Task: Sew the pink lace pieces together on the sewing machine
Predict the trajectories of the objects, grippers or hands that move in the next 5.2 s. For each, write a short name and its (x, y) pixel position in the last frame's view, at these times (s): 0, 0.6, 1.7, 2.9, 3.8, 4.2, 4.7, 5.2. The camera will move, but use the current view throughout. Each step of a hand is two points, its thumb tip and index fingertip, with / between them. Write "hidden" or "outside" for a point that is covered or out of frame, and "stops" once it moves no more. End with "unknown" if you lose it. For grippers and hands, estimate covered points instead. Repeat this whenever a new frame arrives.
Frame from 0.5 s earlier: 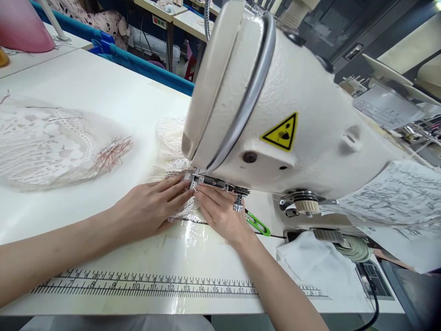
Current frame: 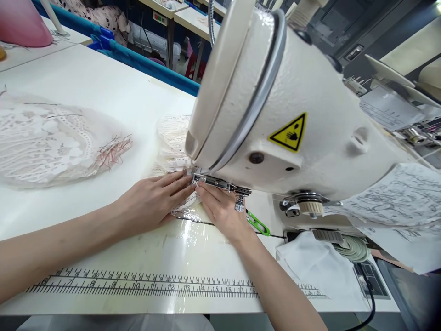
pale pink lace piece: (176, 171) (175, 169) (173, 167) (175, 166) (174, 159) stops
left hand: (175, 204)/(195, 188) (163, 200)/(187, 190) (177, 205)/(193, 189) (181, 201)/(195, 190) (171, 194)/(195, 188) (172, 196)/(193, 190) (184, 201)/(194, 187) (186, 200)/(194, 187)
right hand: (203, 192)/(194, 188) (192, 198)/(185, 198) (195, 198)/(188, 204) (207, 192)/(201, 189) (192, 202)/(185, 200) (187, 208)/(184, 202) (190, 205)/(189, 200) (196, 201)/(195, 193)

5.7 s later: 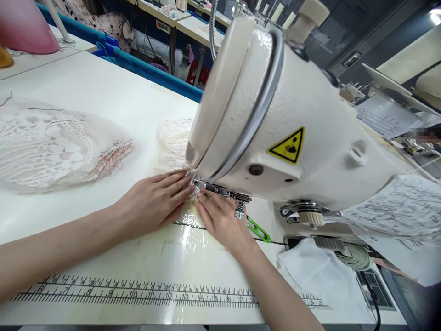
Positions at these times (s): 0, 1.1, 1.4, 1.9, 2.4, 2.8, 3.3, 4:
pale pink lace piece: (55, 145) (55, 145) (55, 145) (37, 138) (48, 151) (161, 218) (170, 241) (165, 219)
left hand: (188, 202)/(193, 190) (187, 199)/(190, 186) (186, 199)/(191, 182) (100, 157)/(102, 150) (68, 163)/(76, 162) (146, 229)/(162, 225) (186, 224)/(189, 210) (184, 206)/(196, 192)
right hand: (198, 203)/(199, 194) (193, 203)/(195, 192) (204, 195)/(204, 197) (205, 200)/(205, 201) (208, 198)/(206, 204) (208, 198)/(204, 196) (209, 210)/(191, 211) (209, 208)/(193, 198)

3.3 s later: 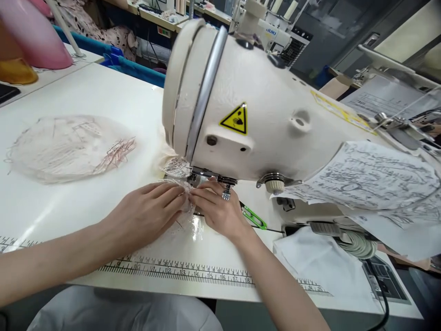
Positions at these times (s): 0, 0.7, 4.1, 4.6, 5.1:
pale pink lace piece: (167, 222) (164, 206) hidden (146, 166) (146, 166)
left hand: (181, 208)/(186, 198) (180, 193)/(193, 182) outside/(52, 291) (106, 256)/(122, 232) (99, 278)/(110, 273)
right hand: (204, 198)/(188, 199) (206, 197)/(191, 189) unknown

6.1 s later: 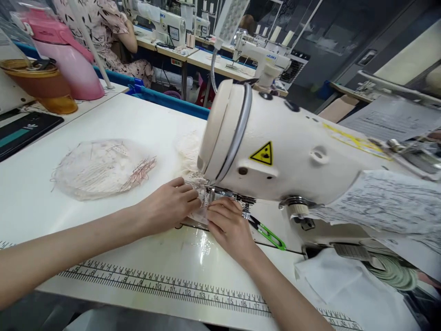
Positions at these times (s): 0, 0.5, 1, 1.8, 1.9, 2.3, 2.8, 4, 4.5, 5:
pale pink lace piece: (194, 200) (195, 196) (196, 199) (196, 199) (197, 199) (196, 198) (198, 196) (195, 188) (194, 185) (193, 185)
left hand: (188, 202)/(193, 208) (187, 199)/(199, 205) (187, 206)/(207, 200) (190, 208)/(209, 200) (190, 208)/(207, 200) (187, 208)/(206, 199) (196, 211)/(208, 199) (187, 201)/(203, 197) (193, 208)/(203, 198) (195, 209)/(205, 196)
right hand: (211, 212)/(203, 219) (211, 210)/(202, 214) (209, 209)/(203, 206) (212, 210)/(204, 216) (211, 211)/(203, 216) (214, 209)/(205, 215) (217, 208)/(208, 210) (204, 208)/(197, 209) (207, 208)/(201, 212) (211, 206)/(205, 209)

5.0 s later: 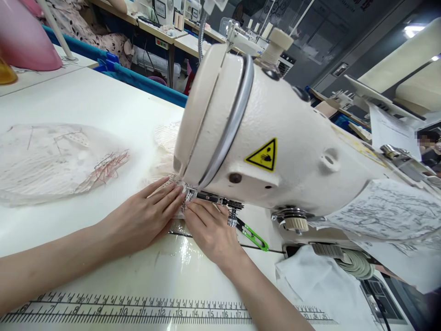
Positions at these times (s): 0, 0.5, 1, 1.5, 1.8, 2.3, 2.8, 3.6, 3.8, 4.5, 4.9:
left hand: (175, 214)/(187, 198) (175, 217)/(188, 203) (180, 211)/(190, 200) (175, 209)/(183, 211) (172, 206)/(185, 203) (170, 210)/(163, 222) (167, 220)/(186, 201) (170, 219)/(160, 226) (170, 219)/(158, 228) (171, 221)/(162, 231) (168, 223)/(161, 234)
right hand: (193, 211)/(186, 213) (201, 208)/(191, 208) (198, 203)/(192, 201) (197, 208)/(188, 206) (192, 208)/(185, 210) (168, 228)/(173, 229) (177, 223)/(170, 233) (170, 227)/(170, 233) (167, 229)/(169, 233) (175, 226)/(172, 233) (174, 226)/(171, 235)

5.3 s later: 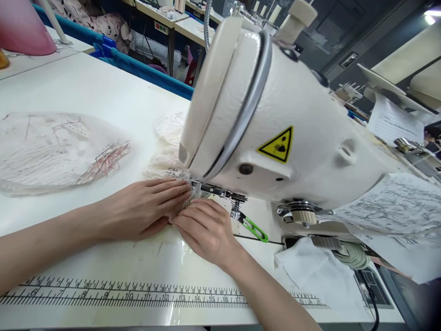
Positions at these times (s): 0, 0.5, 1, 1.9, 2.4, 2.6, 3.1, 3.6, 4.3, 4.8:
pale pink lace piece: (170, 178) (169, 178) (167, 177) (167, 175) (170, 175) (169, 176) (168, 174) (167, 171) (165, 168) (167, 166)
left hand: (172, 214)/(193, 197) (169, 215)/(193, 198) (170, 212)/(192, 194) (173, 210)/(191, 191) (179, 211)/(194, 194) (177, 210)/(194, 202) (167, 203)/(184, 201) (175, 204)/(189, 193) (175, 206)/(191, 193) (180, 204)/(192, 189)
right hand: (178, 218)/(174, 224) (179, 216)/(172, 224) (181, 213)/(173, 221) (191, 208)/(185, 213) (202, 201)/(196, 204) (196, 204)/(191, 208) (186, 215)/(186, 210) (188, 210)/(189, 201) (191, 206)/(194, 194) (194, 201)/(198, 193)

